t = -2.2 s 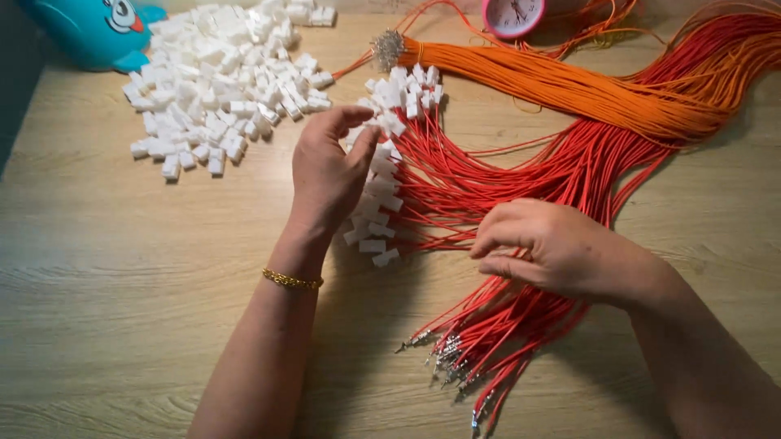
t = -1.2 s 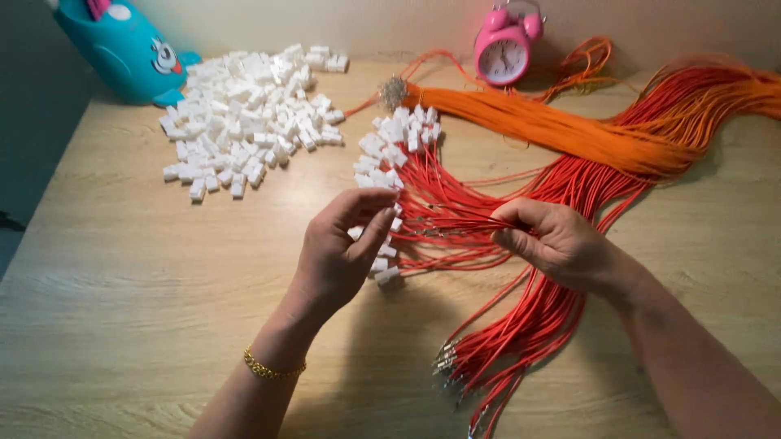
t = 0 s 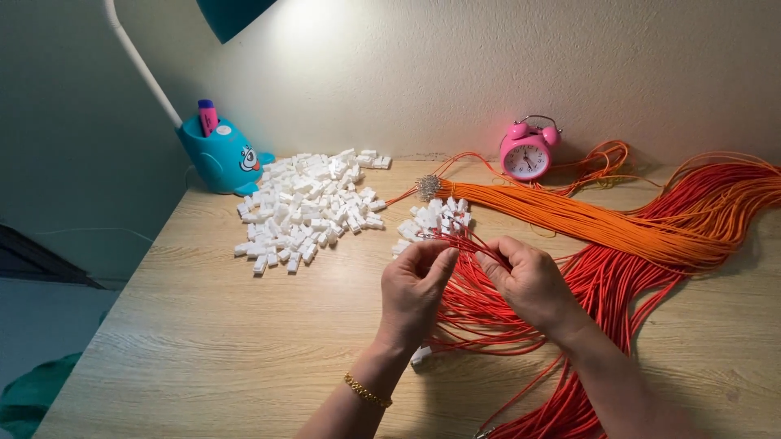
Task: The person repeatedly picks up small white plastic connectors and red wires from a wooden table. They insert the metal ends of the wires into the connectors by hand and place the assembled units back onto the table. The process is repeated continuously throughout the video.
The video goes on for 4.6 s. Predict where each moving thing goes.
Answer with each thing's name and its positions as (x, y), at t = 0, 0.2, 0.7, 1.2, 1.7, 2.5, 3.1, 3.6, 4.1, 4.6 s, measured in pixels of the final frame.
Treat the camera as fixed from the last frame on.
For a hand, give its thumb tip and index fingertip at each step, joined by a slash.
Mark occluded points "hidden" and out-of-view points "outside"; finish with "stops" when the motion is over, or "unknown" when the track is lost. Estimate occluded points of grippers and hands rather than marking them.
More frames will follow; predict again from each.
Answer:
small bunch of red wires with metal ends: (471, 246) (472, 246) (472, 246) (465, 248) (478, 241) (485, 235) (480, 219) (496, 216) (498, 218) (494, 226)
white plastic connector: hidden hidden hidden hidden hidden hidden (326, 228) (422, 224) (437, 233) (448, 249)
left hand: (459, 248)/(453, 242) (466, 243)/(458, 234) (466, 248)/(460, 243) (388, 198)/(403, 175) (439, 228)/(437, 225) (407, 230)/(402, 220) (337, 235)/(327, 232) (424, 227)/(432, 212) (426, 231)/(434, 225) (441, 242)/(448, 237)
right hand: (480, 258)/(475, 261) (480, 257)/(473, 261) (469, 253)/(463, 260) (473, 251)/(471, 270) (469, 241)/(470, 263) (477, 244)/(468, 241) (469, 229)/(461, 224) (467, 220)/(466, 231) (475, 227)/(477, 242) (481, 248)/(484, 258)

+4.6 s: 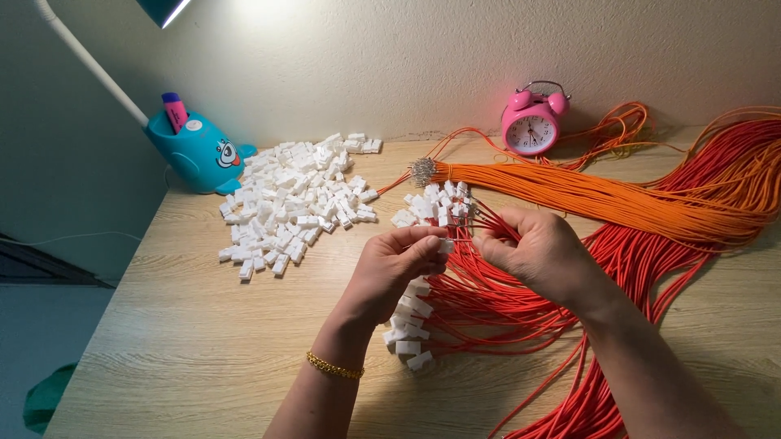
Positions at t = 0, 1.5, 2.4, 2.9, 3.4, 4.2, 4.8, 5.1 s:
small bunch of red wires with metal ends: (493, 222) (497, 219) (482, 218) (466, 234) (478, 220) (496, 216) stops
white plastic connector: (444, 245) (440, 237) (429, 238) hidden hidden hidden hidden hidden
white plastic connector: hidden hidden hidden hidden hidden (358, 198) (368, 194) (373, 203)
left hand: (436, 239)/(444, 231) (429, 239)/(435, 224) (424, 238)/(424, 226) (432, 226)/(434, 222) (428, 228)/(431, 224) (401, 217)/(406, 212) (366, 213)/(367, 220) (367, 209)/(367, 216)
right hand: (480, 246)/(484, 257) (480, 242)/(485, 254) (467, 220)/(469, 247) (453, 247)/(467, 275) (465, 225)/(462, 246) (478, 231)/(471, 236) (482, 229)/(478, 236) (480, 227)/(478, 240)

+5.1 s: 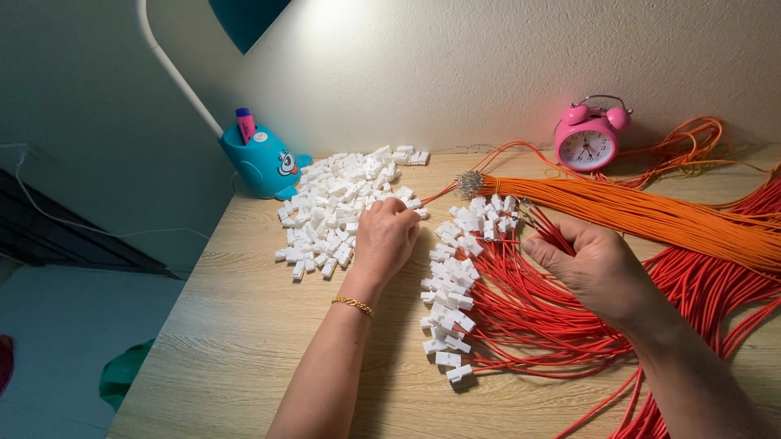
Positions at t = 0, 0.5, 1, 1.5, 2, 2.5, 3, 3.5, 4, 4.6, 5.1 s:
small bunch of red wires with metal ends: (547, 229) (549, 229) (545, 236) (541, 242) (535, 245) (529, 237) (506, 251) (536, 235) (534, 237) (539, 238) (541, 237)
white plastic connector: (420, 213) (468, 243) (476, 250) (480, 257) (485, 259) (480, 264) hidden hidden hidden hidden hidden
white plastic connector: hidden hidden hidden hidden hidden hidden hidden hidden hidden (452, 224) (462, 238)
left hand: (413, 219)/(413, 226) (462, 250)/(472, 231) (468, 256)/(475, 240) (470, 260)/(476, 249) (473, 259)/(480, 248) (475, 261)/(479, 251) (482, 244)/(480, 237) (410, 217)/(412, 206) (414, 211)/(422, 211) (447, 221)/(448, 204) (451, 236)/(453, 229)
right hand: (528, 243)/(525, 256) (528, 247)/(526, 254) (524, 256)/(523, 263) (523, 264)/(520, 271) (516, 264)/(518, 271) (512, 239)/(506, 261) (493, 254)/(500, 282) (523, 245)/(511, 245) (521, 248)/(507, 247) (520, 250)/(516, 253) (526, 254)/(526, 264)

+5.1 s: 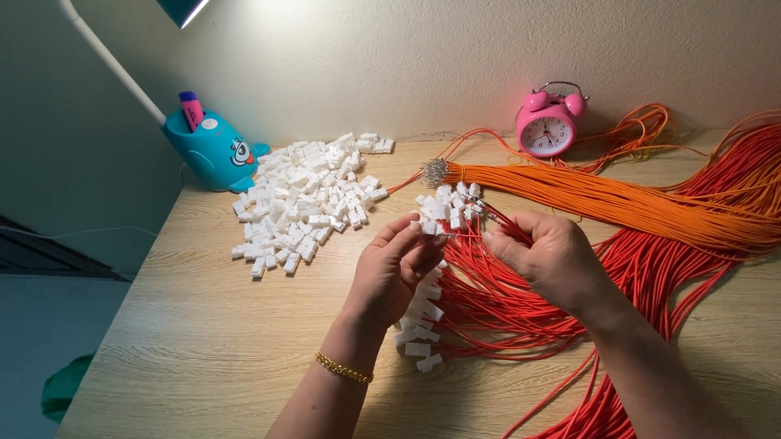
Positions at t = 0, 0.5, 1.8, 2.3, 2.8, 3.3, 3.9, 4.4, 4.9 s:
small bunch of red wires with metal ends: (505, 223) (501, 226) (500, 231) (497, 231) (472, 232) (467, 246) (492, 224) (492, 221) (508, 220)
white plastic connector: (428, 227) (436, 230) (443, 235) (446, 239) hidden hidden hidden hidden hidden
left hand: (417, 225)/(419, 218) (430, 229)/(429, 221) (439, 236)/(435, 225) (444, 237)/(438, 228) (440, 228)/(439, 221) (456, 238)/(454, 236) (400, 218)/(399, 207) (327, 216)/(337, 215) (416, 221)/(419, 208)
right hand: (492, 240)/(492, 251) (488, 244)/(491, 260) (476, 246)/(473, 251) (470, 231)/(466, 244) (468, 245)/(470, 267) (462, 256)/(456, 260) (486, 238)/(481, 246) (489, 234)/(483, 245) (489, 234)/(490, 238)

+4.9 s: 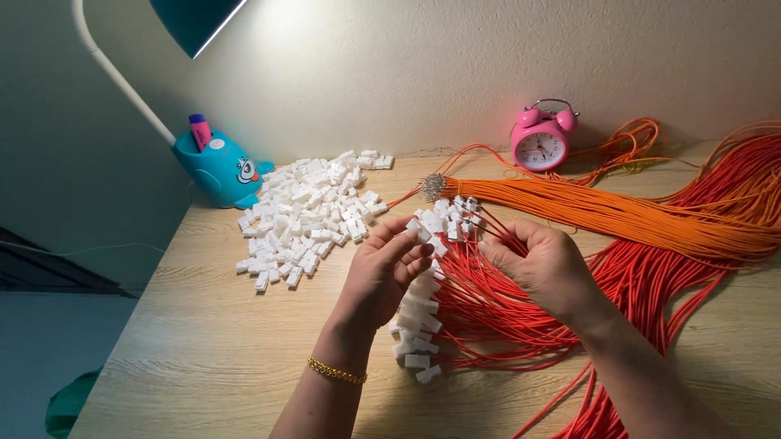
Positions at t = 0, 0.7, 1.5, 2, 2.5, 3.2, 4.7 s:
small bunch of red wires with metal ends: (502, 233) (497, 238) (494, 243) (489, 244) (467, 241) (496, 234) (498, 239)
white plastic connector: (419, 229) (433, 237) (448, 245) (452, 249) hidden hidden hidden
left hand: (413, 234)/(416, 222) (431, 239)/(425, 235) (448, 245)/(440, 240) (450, 249)/(443, 245) (452, 243)/(444, 231) (409, 224)/(398, 204) (445, 256)/(439, 232)
right hand: (484, 246)/(484, 250) (481, 260)/(488, 269) (479, 263)/(485, 273) (472, 256)/(475, 266) (472, 252)/(471, 265) (484, 249)/(480, 249) (490, 254)/(490, 263)

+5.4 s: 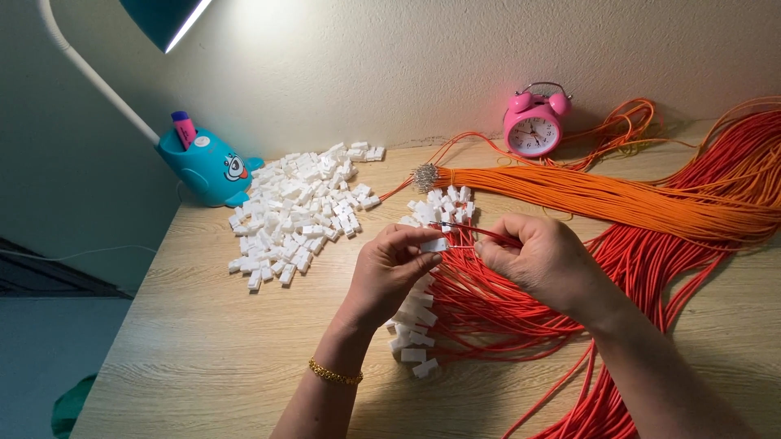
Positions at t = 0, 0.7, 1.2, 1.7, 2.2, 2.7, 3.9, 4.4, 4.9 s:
small bunch of red wires with metal ends: (491, 234) (486, 234) (485, 237) (484, 234) (487, 231) (481, 233) (453, 240) stops
left hand: (443, 256)/(436, 229) (444, 257)/(440, 229) (446, 258)/(446, 230) (448, 257)/(446, 231) (451, 260)/(449, 233) (450, 254)/(447, 230) (431, 234)/(428, 224) (427, 231)/(431, 220) (415, 230)/(431, 222)
right hand: (484, 253)/(483, 259) (482, 254)/(483, 263) (479, 257)/(478, 266) (478, 256)/(477, 262) (476, 247)/(475, 254) (468, 250)/(466, 253) (451, 253)/(449, 266) (457, 243)/(453, 246) (447, 243)/(451, 244)

